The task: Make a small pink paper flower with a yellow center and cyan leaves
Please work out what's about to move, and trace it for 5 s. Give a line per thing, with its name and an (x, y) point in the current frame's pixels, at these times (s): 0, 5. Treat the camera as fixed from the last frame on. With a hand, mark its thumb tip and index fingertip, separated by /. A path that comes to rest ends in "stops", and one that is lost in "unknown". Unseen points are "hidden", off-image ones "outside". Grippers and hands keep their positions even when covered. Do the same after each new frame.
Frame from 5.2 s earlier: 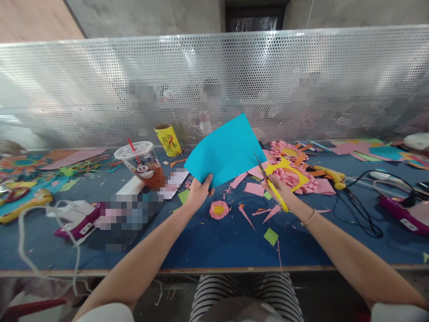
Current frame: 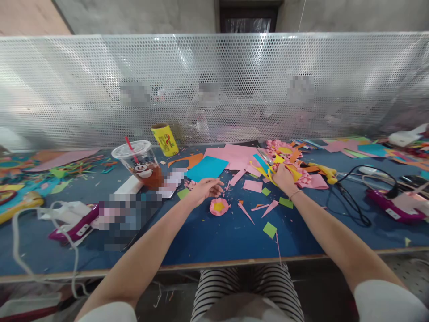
cyan paper strip: (261, 163) (231, 164)
left hand: (220, 179)/(223, 186) (215, 176)/(217, 172)

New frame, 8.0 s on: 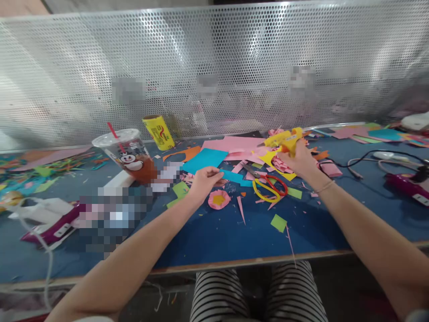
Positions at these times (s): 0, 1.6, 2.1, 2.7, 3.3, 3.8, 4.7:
cyan paper strip: (232, 176) (235, 177) (242, 190) (240, 182) stops
yellow hot glue gun: (284, 140) (279, 157) stops
left hand: (227, 172)/(221, 174) (226, 172)/(221, 171) (236, 184)/(230, 180) (238, 185)/(236, 178) (236, 180)/(234, 179) (237, 182)/(236, 179) (239, 183)/(237, 182)
right hand: (280, 154)/(287, 144) (281, 163)/(285, 158) (246, 188)/(241, 187) (243, 188)/(247, 187) (241, 186)/(248, 183) (241, 186)/(249, 184) (241, 184)/(243, 179)

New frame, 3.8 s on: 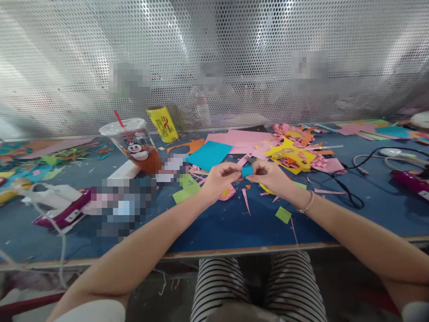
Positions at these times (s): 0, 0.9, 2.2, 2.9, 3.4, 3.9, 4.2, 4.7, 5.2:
cyan paper strip: (247, 171) (246, 173) (244, 170) (234, 162) (238, 166) (241, 170) (240, 170) (236, 165) (237, 166)
yellow hot glue gun: (286, 148) (286, 148) (286, 148) (280, 144) (277, 142) (269, 148) (269, 148) (279, 141) (323, 153)
left hand: (243, 174)/(242, 171) (245, 175)/(242, 173) (247, 178)/(242, 173) (234, 164)/(227, 162) (239, 170)/(232, 166) (243, 173)/(235, 169) (242, 171)/(234, 168) (237, 167)/(230, 164) (236, 169)/(231, 165)
right hand: (247, 178)/(255, 176) (247, 175)/(249, 171) (245, 173)/(248, 170) unknown

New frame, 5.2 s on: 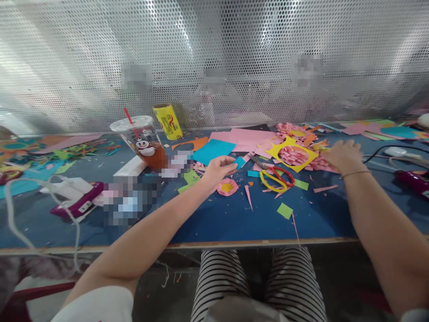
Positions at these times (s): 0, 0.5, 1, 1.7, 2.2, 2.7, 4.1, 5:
cyan paper strip: (240, 163) (244, 164) (254, 159) (253, 161) (249, 166) stops
yellow hot glue gun: (326, 152) (336, 158) stops
pink paper flower with yellow center: (227, 187) (227, 187) (228, 187) (232, 176) (238, 176) (242, 177) stops
left hand: (239, 166)/(234, 162) (246, 172)/(239, 168) (232, 183)/(235, 175) (233, 172)/(234, 170) (241, 169)/(237, 168) (244, 173)/(240, 171) stops
right hand: (312, 149)/(319, 147) (246, 171)/(246, 168) (255, 162)/(259, 162) (255, 161)/(256, 159) (250, 167)/(249, 164) stops

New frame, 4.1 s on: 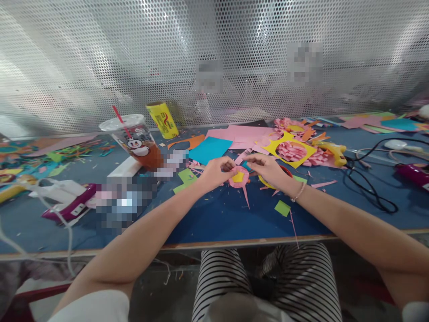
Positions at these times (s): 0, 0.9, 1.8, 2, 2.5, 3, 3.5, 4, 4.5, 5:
cyan paper strip: (245, 165) (245, 165) (244, 165) (244, 165) (242, 166) (242, 153) (243, 156) (243, 157) (242, 159) (240, 166)
pink paper flower with yellow center: (239, 177) (238, 177) (236, 161) (236, 161) (237, 163) (240, 167) (240, 170) (239, 171) (239, 172) (233, 177)
right hand: (247, 164)/(242, 162) (247, 165)/(243, 164) (249, 171)/(245, 169) (250, 172)/(243, 170) (250, 172)/(241, 170) (246, 168)/(246, 154) (248, 165)/(242, 153) (248, 165)/(242, 153) (252, 161)/(243, 154) (253, 173)/(253, 169)

